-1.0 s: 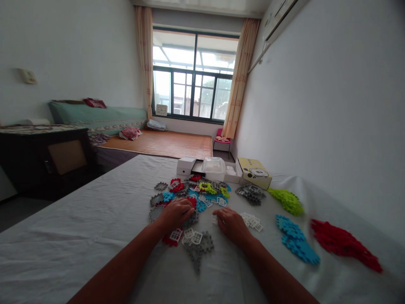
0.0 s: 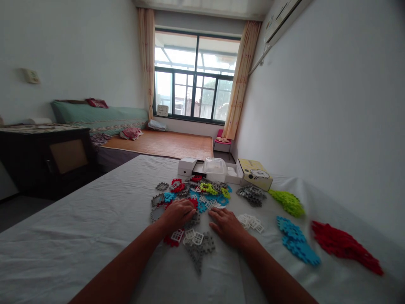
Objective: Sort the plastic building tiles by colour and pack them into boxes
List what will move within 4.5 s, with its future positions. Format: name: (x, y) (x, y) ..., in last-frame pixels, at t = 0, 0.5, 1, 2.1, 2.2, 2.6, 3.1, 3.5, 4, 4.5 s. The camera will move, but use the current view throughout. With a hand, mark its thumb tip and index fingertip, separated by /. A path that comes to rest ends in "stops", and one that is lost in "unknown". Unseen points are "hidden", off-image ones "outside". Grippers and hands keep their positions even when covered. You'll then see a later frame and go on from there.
white window tile: (222, 201) (219, 205) (216, 217) (215, 222) (215, 222) (215, 220) (216, 222) hidden hidden hidden
right hand: (212, 224)/(208, 213) (219, 214)/(215, 205) (213, 223)/(210, 221) (235, 208)/(231, 206) (239, 208)/(236, 207) (213, 226)/(208, 222) (216, 226)/(212, 223) (231, 212)/(224, 210) (231, 219)/(229, 218) (212, 220)/(209, 207)

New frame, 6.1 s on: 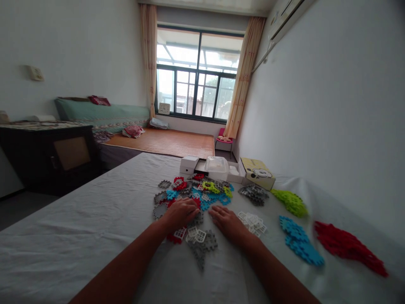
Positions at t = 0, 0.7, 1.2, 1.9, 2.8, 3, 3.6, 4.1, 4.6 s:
white lattice tile: (214, 215) (242, 213) hidden hidden hidden hidden hidden hidden hidden
grey square tile: (209, 241) (209, 241) (206, 244) (210, 238) (213, 231) (213, 225) (215, 218) (240, 203) (252, 199)
grey triangular tile: (201, 259) (201, 259) (199, 259) hidden hidden hidden hidden (217, 212) (217, 212)
right hand: (215, 220)/(209, 212) (243, 209)/(240, 210) (200, 265)/(191, 245) (229, 209)/(225, 204) (214, 243)/(208, 225) (217, 232)/(211, 218) (221, 215)/(217, 211) (246, 200)/(247, 203) (257, 199)/(257, 197)

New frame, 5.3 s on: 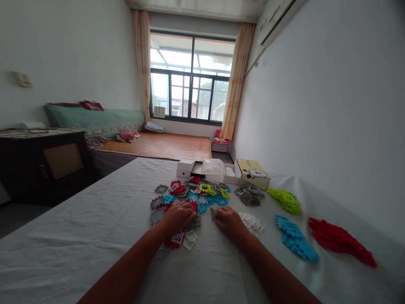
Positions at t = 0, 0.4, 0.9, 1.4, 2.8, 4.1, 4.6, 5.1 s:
grey triangular tile: (215, 215) (248, 193) hidden hidden hidden hidden hidden hidden
blue toothed tile: hidden hidden hidden hidden (211, 211) (287, 225) hidden hidden
blue frame tile: hidden hidden hidden hidden hidden (204, 229) (204, 232) (233, 209)
right hand: (216, 221)/(214, 220) (249, 192)/(248, 191) (218, 183)/(218, 183) (208, 197)/(203, 194) (218, 215)/(215, 211) (293, 222)/(293, 221) (207, 244)/(201, 224) (232, 218)/(233, 210)

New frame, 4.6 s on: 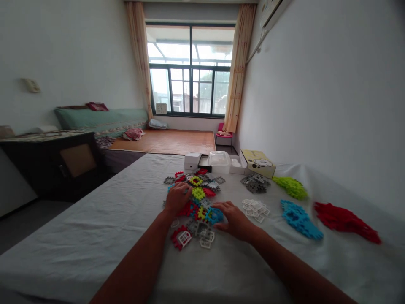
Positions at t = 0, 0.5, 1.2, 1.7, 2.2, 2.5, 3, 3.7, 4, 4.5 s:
blue frame tile: (215, 215) (240, 195) hidden hidden hidden hidden hidden hidden hidden hidden
grey square frame tile: hidden hidden hidden (213, 220) (226, 204) (247, 179) hidden hidden hidden hidden
right hand: (218, 225)/(212, 209) (240, 203)/(240, 197) (227, 228)/(223, 220) (219, 217)/(214, 216) (232, 196)/(232, 197) (250, 174)/(251, 174) (241, 178)/(242, 173) (250, 179)/(250, 173) (249, 179)/(248, 176) (218, 222)/(213, 213)

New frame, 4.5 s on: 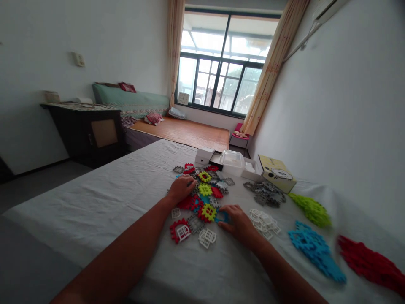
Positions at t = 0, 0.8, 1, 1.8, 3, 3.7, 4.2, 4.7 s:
blue arch frame tile: (221, 218) (301, 237) hidden hidden hidden hidden hidden hidden
lime green window tile: (209, 212) (209, 212) (209, 212) (277, 190) hidden hidden hidden hidden
lime green toothed tile: hidden hidden hidden hidden (210, 186) (213, 189) (303, 192) (315, 208)
left hand: (197, 181)/(195, 186) (198, 182)/(197, 185) (198, 183)/(197, 187) (198, 183)/(196, 185) (187, 171)/(191, 174) (191, 173)/(194, 177) stops
right hand: (220, 225)/(217, 214) (286, 212)/(286, 207) (233, 215)/(228, 204) (291, 190)/(289, 190) (216, 189)/(212, 185) (217, 189)/(214, 186) (309, 188)/(308, 190) (333, 196)/(334, 193)

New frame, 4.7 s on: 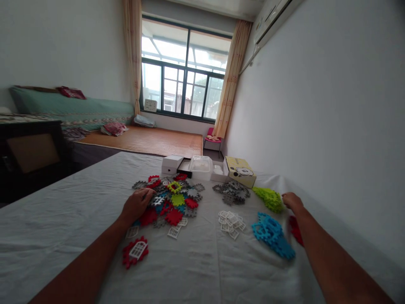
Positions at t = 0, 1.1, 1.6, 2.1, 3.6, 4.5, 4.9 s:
red toothed tile: (191, 203) (236, 198) (327, 235) hidden hidden hidden hidden
lime green frame tile: (175, 187) (175, 187) (175, 187) (175, 187) (260, 192) hidden hidden
red square tile: (174, 217) (174, 217) (174, 217) (174, 217) (174, 217) (179, 205) (279, 207)
right hand: (283, 185)/(283, 183) (244, 193)/(241, 191) (344, 227)/(344, 233) (205, 206)/(204, 206) (264, 182)/(262, 184) (192, 201)/(190, 203) (284, 205)/(282, 205)

